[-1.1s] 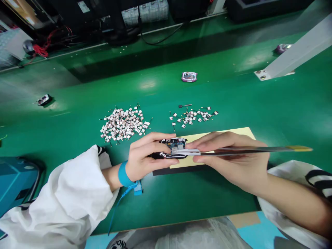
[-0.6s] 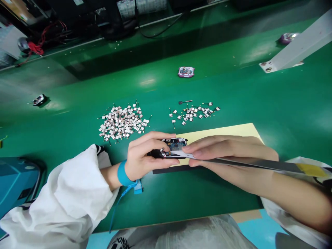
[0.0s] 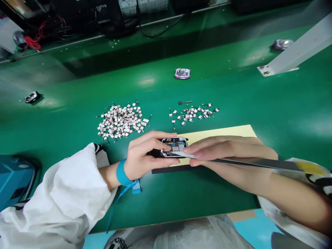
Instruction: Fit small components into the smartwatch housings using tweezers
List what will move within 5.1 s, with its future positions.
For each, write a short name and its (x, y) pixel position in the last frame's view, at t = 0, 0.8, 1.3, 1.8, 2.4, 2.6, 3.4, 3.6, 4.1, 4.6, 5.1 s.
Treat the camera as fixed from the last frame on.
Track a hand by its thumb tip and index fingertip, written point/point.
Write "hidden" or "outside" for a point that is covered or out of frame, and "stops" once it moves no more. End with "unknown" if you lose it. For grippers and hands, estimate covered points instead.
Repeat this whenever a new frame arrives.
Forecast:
metal tweezers with white tips: (249, 162) (240, 154) (237, 151) (232, 140) (229, 134) (230, 139) (237, 143) (222, 155) (223, 170) (229, 169) (229, 161)
black smartwatch housing: (174, 147) (174, 146) (175, 147) (175, 146) (56, 80) (42, 79) stops
purple smartwatch housing: (182, 73) (182, 73) (182, 73) (182, 73) (182, 73) (182, 73) (152, 99) (163, 145) (166, 149) stops
left hand: (179, 164)/(170, 153) (179, 164)/(170, 153) (179, 166)/(170, 154) (180, 164)/(172, 154) (79, 87)/(73, 87) (87, 78)/(73, 63) (155, 113)/(169, 80) (165, 157)/(166, 137) (169, 162)/(170, 146) (169, 166)/(163, 163) (168, 165)/(163, 163)
right hand: (196, 163)/(194, 161) (191, 159)/(194, 155) (191, 159)/(195, 155) (193, 150)/(201, 145) (187, 142)/(193, 137) (189, 145)/(193, 139) (195, 144)/(202, 136) (184, 157)/(185, 149) (186, 165)/(180, 163) (186, 170)/(184, 163) (187, 161)/(188, 158)

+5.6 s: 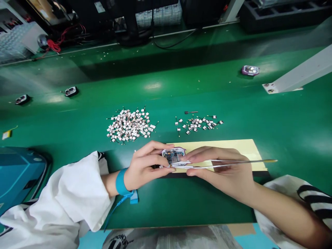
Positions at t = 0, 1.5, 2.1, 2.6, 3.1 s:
metal tweezers with white tips: (223, 163) (240, 187) (238, 189) (234, 186) (236, 186)
purple smartwatch housing: (174, 157) (175, 164) stops
left hand: (172, 170)/(171, 168) (177, 182)/(173, 165) (178, 185)/(171, 170) (178, 184)/(171, 171) (178, 181)/(171, 169)
right hand: (187, 171)/(190, 165) (199, 181)/(191, 180) (200, 182)/(194, 183) (193, 182)/(196, 180) (192, 183)/(194, 181)

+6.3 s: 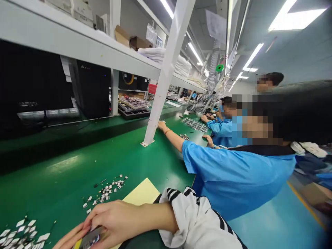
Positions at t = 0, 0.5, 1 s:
metal tweezers with white tips: (89, 239) (114, 198) (109, 209)
right hand: outside/(87, 238) (103, 201)/(106, 215) (94, 240)/(93, 225)

